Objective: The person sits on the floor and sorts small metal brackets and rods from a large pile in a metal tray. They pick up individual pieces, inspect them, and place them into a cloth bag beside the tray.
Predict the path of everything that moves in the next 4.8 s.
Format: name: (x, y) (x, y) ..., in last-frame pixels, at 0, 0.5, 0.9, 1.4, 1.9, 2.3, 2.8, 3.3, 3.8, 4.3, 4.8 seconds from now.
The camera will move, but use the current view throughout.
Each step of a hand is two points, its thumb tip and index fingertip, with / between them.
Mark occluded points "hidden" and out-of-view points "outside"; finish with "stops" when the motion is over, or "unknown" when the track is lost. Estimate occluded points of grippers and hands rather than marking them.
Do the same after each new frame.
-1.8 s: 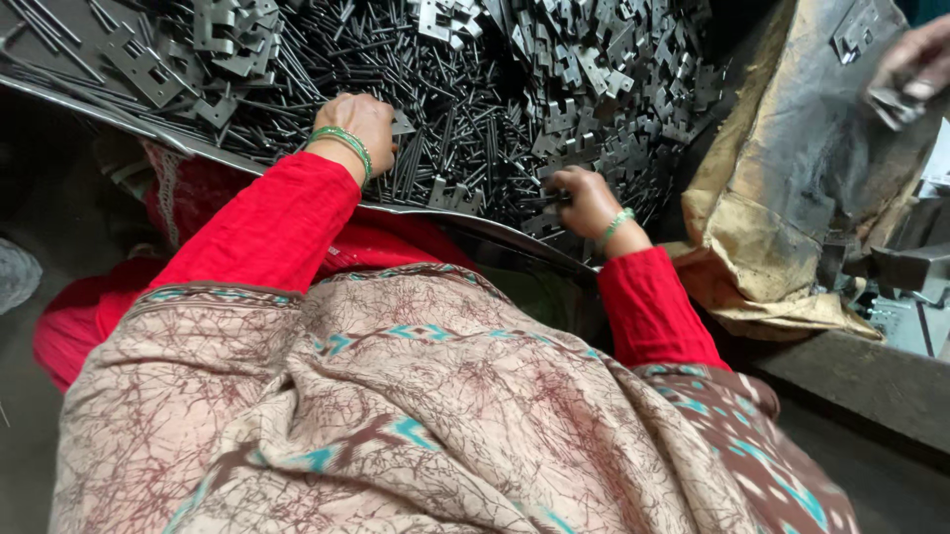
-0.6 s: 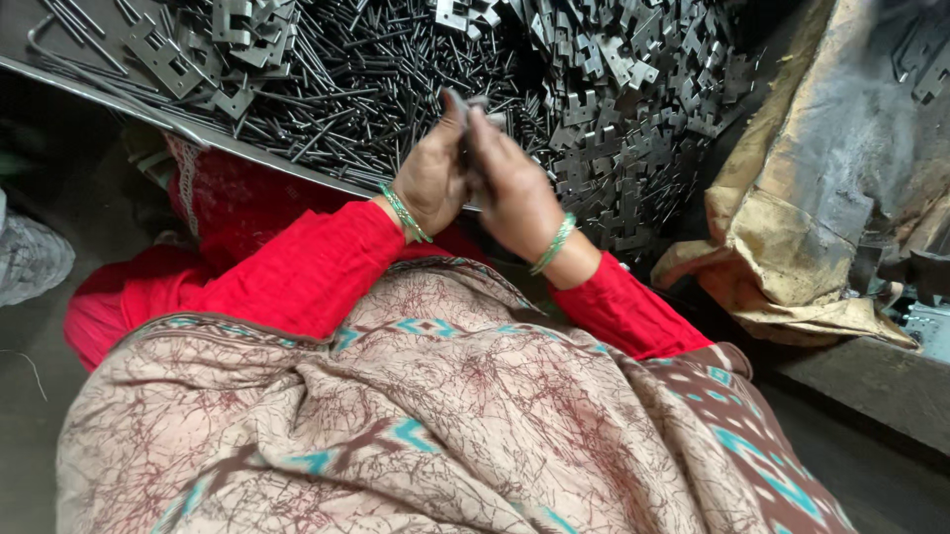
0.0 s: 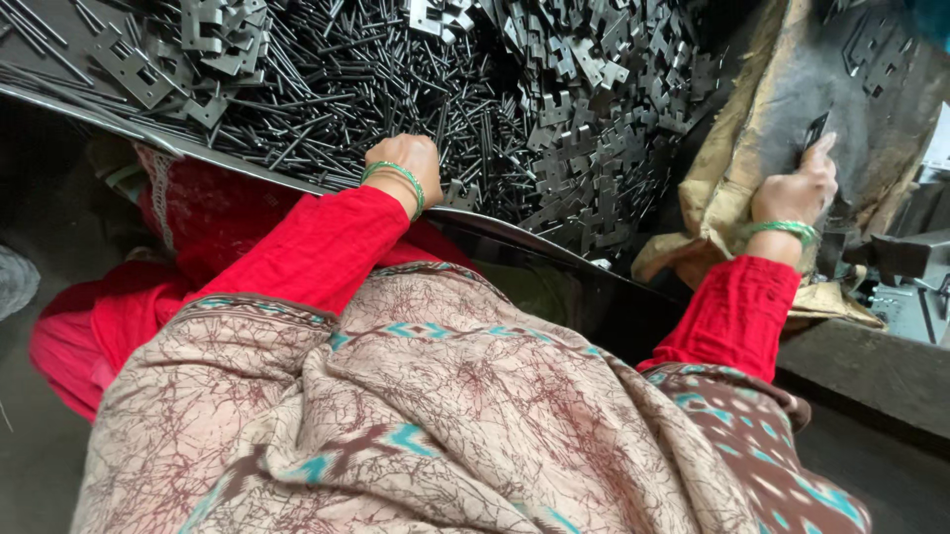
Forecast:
notched metal hinge leaf: (815, 133) (803, 174) stops
notched metal hinge leaf: (454, 196) (407, 130) (288, 5) (383, 124) (355, 99) (424, 123) (622, 123) (646, 133) (804, 162) (818, 186) (818, 186)
notched metal hinge leaf: hidden hidden hidden (547, 117) (528, 106) (442, 128) hidden hidden hidden hidden hidden
notched metal hinge leaf: hidden hidden hidden hidden hidden hidden hidden hidden (376, 156) (418, 173) (425, 138)
left hand: (436, 186)/(421, 169) (426, 135)/(420, 124) (305, 14)/outside (386, 149)/(365, 133) (376, 60)/(384, 70) (420, 105)/(460, 131) (294, 71)/outside (222, 27)/outside (355, 160)/(353, 115) (407, 150)/(394, 124) (431, 186)/(433, 161)
right hand: (801, 180)/(835, 134) (558, 136)/(546, 97) (553, 131)/(545, 88) (545, 122)/(557, 77) (523, 106)/(519, 84) (451, 172)/(434, 127) (627, 147)/(629, 111) (649, 156)/(647, 119) (797, 162)/(818, 146) (542, 199)/(553, 155) (537, 161)/(537, 137)

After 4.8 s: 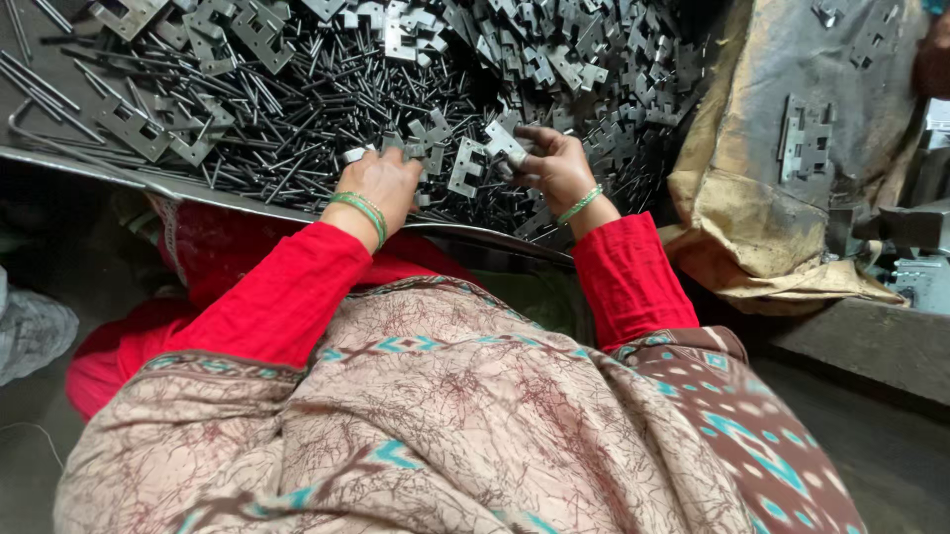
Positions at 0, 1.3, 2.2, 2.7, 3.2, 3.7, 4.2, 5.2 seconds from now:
notched metal hinge leaf: (401, 151) (391, 142) (360, 148) (297, 116) (322, 147) (643, 90) (782, 71) (754, 148)
notched metal hinge leaf: (506, 144) (559, 62) (500, 107) (469, 132) (383, 146) hidden hidden hidden
notched metal hinge leaf: hidden hidden hidden hidden hidden hidden (376, 149) (192, 36)
left hand: (414, 197)/(413, 172) (403, 180)/(385, 134) (390, 168)/(380, 147) (298, 91)/(313, 89) (319, 95)/(387, 113) (398, 163)/(370, 109) (391, 197)/(358, 137) (253, 66)/(231, 19)
right hand: (517, 157)/(515, 133) (558, 77)/(557, 46) (424, 117)/(414, 98) (474, 146)/(467, 125) (397, 181)/(383, 148) (681, 103)/(676, 66) (760, 96)/(767, 55) (518, 139)/(511, 118)

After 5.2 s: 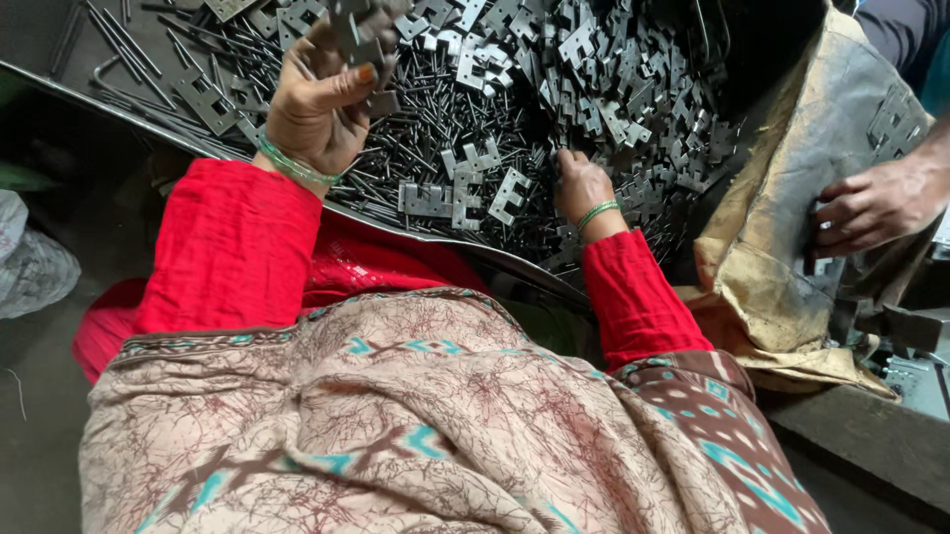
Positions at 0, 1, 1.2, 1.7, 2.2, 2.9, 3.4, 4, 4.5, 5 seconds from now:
notched metal hinge leaf: (361, 44) (422, 136) (481, 184) (798, 167) (832, 238) (832, 238) (832, 238) (832, 238) hidden hidden
notched metal hinge leaf: (558, 160) (572, 157) (495, 167) hidden hidden hidden hidden hidden hidden hidden
notched metal hinge leaf: (466, 202) (466, 202) (471, 200) (483, 195) (496, 190) (441, 95) (437, 140) (741, 145) (825, 210) (825, 210)
notched metal hinge leaf: hidden hidden hidden hidden hidden hidden hidden hidden (463, 188) (423, 77)
left hand: (371, 73)/(365, 29) (439, 94)/(444, 108) (465, 125)/(496, 136) (473, 216)/(489, 218) (508, 218)/(509, 186) (435, 130)/(444, 125) (460, 121)/(470, 120) (434, 217)/(453, 184) (456, 201)/(459, 189) (420, 70)/(432, 64)
right hand: (563, 181)/(561, 160) (582, 169)/(589, 127) (507, 193)/(516, 140) (793, 176)/(807, 161) (728, 151)/(733, 122) (586, 147)/(587, 137) (587, 151)/(601, 111) (732, 152)/(746, 128) (704, 167)/(704, 148) (604, 186)/(621, 176)

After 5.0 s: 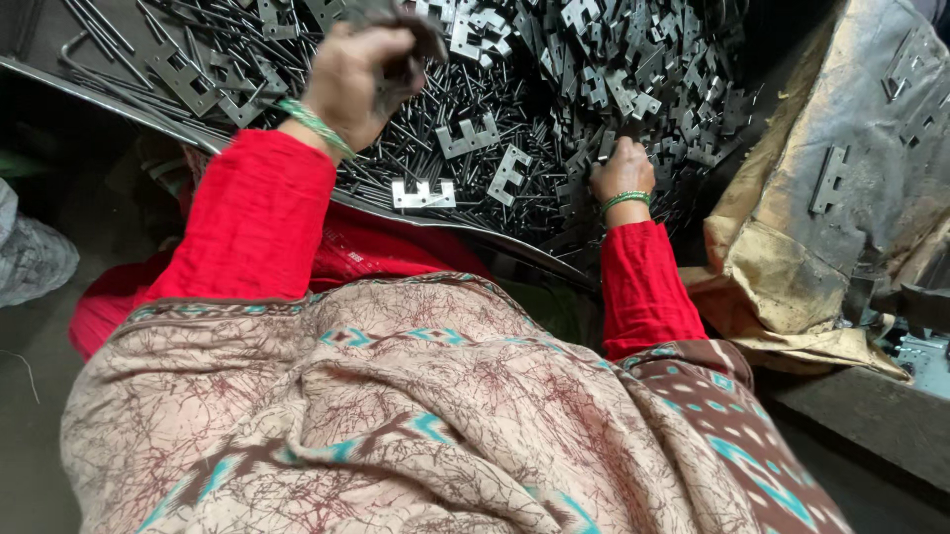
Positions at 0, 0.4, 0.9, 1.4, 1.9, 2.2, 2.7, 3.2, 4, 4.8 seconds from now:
notched metal hinge leaf: (408, 42) (396, 60) (382, 80) (526, 119) (834, 172) (833, 189) stops
notched metal hinge leaf: (609, 145) (617, 142) (645, 91) (527, 129) hidden hidden hidden hidden hidden hidden
notched metal hinge leaf: (425, 193) (425, 193) (425, 193) (431, 184) (435, 178) (461, 134) (434, 167) (457, 147) (473, 127) (894, 201)
notched metal hinge leaf: hidden hidden hidden hidden hidden hidden (586, 152) (521, 133) (480, 141) hidden
notched metal hinge leaf: (468, 136) (468, 136) (468, 136) (468, 136) (468, 136) (468, 136) (468, 136) (468, 136) hidden (467, 110)
left hand: (405, 35)/(419, 29) (424, 143)/(436, 138) (414, 76)/(423, 65) (500, 167)/(477, 137) (436, 192)/(406, 132) (471, 151)/(472, 128) (418, 175)/(423, 159) (473, 147)/(478, 154) (447, 99)/(499, 113) (433, 134)/(451, 106)
right hand: (603, 162)/(620, 152) (615, 140)/(625, 140) (655, 91)/(663, 70) (545, 142)/(539, 103) (826, 188)/(856, 159) (618, 123)/(641, 112) (591, 144)/(595, 126) (529, 147)/(542, 84) (485, 161)/(486, 111) (875, 222)/(910, 201)

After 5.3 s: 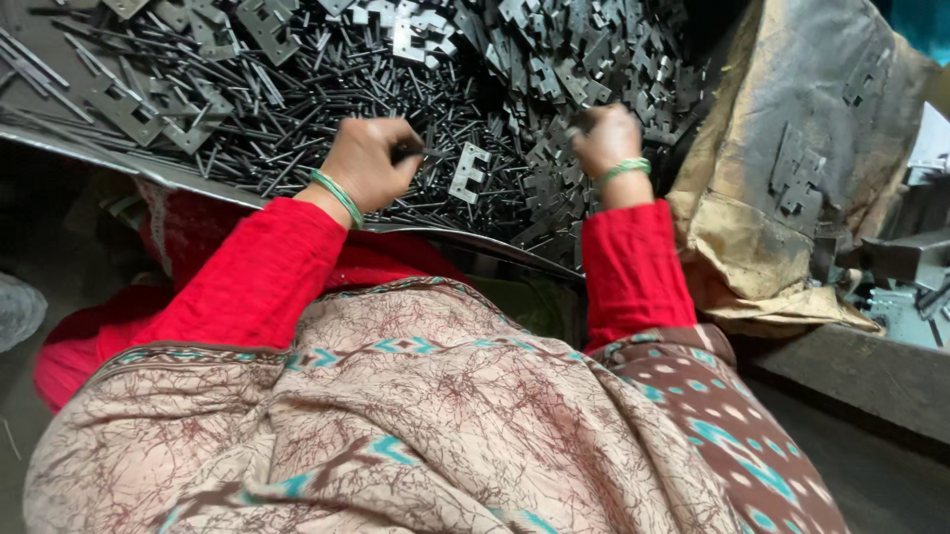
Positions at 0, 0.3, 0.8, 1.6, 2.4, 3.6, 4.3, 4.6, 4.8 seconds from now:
notched metal hinge leaf: (407, 147) (325, 68) (405, 148) (424, 141) (842, 206) (815, 211) (815, 211) hidden hidden
notched metal hinge leaf: hidden (558, 137) (561, 131) (452, 158) hidden hidden hidden hidden hidden
notched metal hinge leaf: (469, 172) (469, 172) (469, 172) hidden (445, 153) hidden (421, 151) (489, 126) (682, 92)
notched metal hinge leaf: hidden hidden hidden hidden hidden (548, 138) (432, 171) hidden hidden
left hand: (417, 152)/(419, 144) (354, 98)/(344, 17) (399, 172)/(388, 156) (444, 111)/(466, 141) (429, 167)/(443, 157) (404, 178)/(405, 169) (407, 125)/(452, 148) (429, 180)/(437, 155) (337, 134)/(355, 126)
right hand: (575, 134)/(589, 116) (555, 152)/(576, 131) (567, 131)/(578, 123) (461, 169)/(451, 124) (834, 194)/(853, 176) (541, 146)/(549, 134) (436, 208)/(421, 165) (507, 153)/(502, 119) (678, 114)/(690, 87)

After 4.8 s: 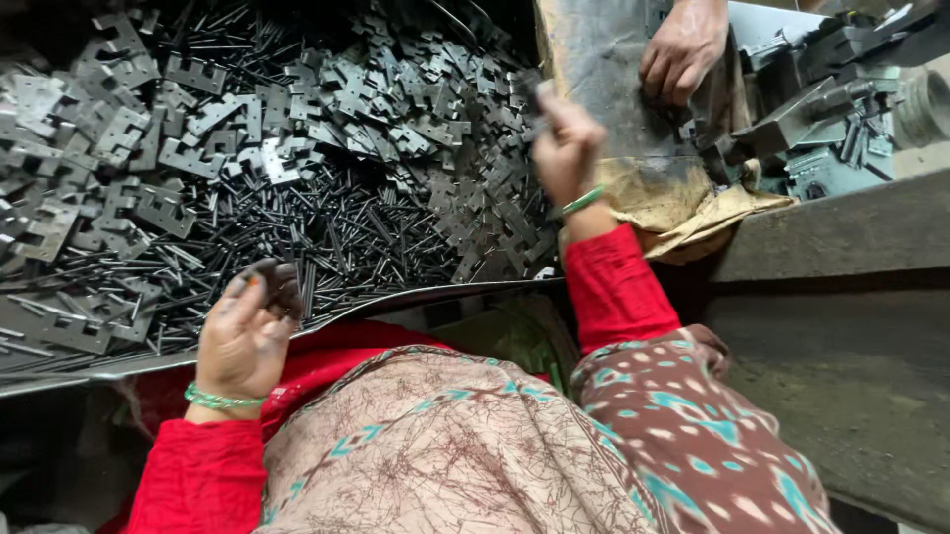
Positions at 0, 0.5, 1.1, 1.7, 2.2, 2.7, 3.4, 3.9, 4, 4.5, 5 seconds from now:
long bent metal tool: hidden hidden hidden outside outside (139, 94) (362, 195) (30, 144) (15, 142) (297, 180) (323, 129)
left hand: (253, 276)/(267, 261) (167, 384)/(178, 373) (162, 401)/(167, 387) (151, 407)/(162, 392) (136, 410)/(143, 392) (135, 414)/(141, 400) (117, 429)/(122, 421) (122, 435)/(122, 423) (119, 439)/(120, 427) (111, 443)/(117, 428) (94, 470)/(96, 462)
right hand: (546, 115)/(543, 90) (488, 90)/(480, 74) (142, 265)/(74, 256) (176, 154)/(149, 83) (86, 69)/outside (231, 141)/(184, 75) (423, 237)/(389, 164) (132, 181)/(35, 114) (115, 182)/(21, 110) (387, 167)/(315, 144) (409, 190)/(380, 120)

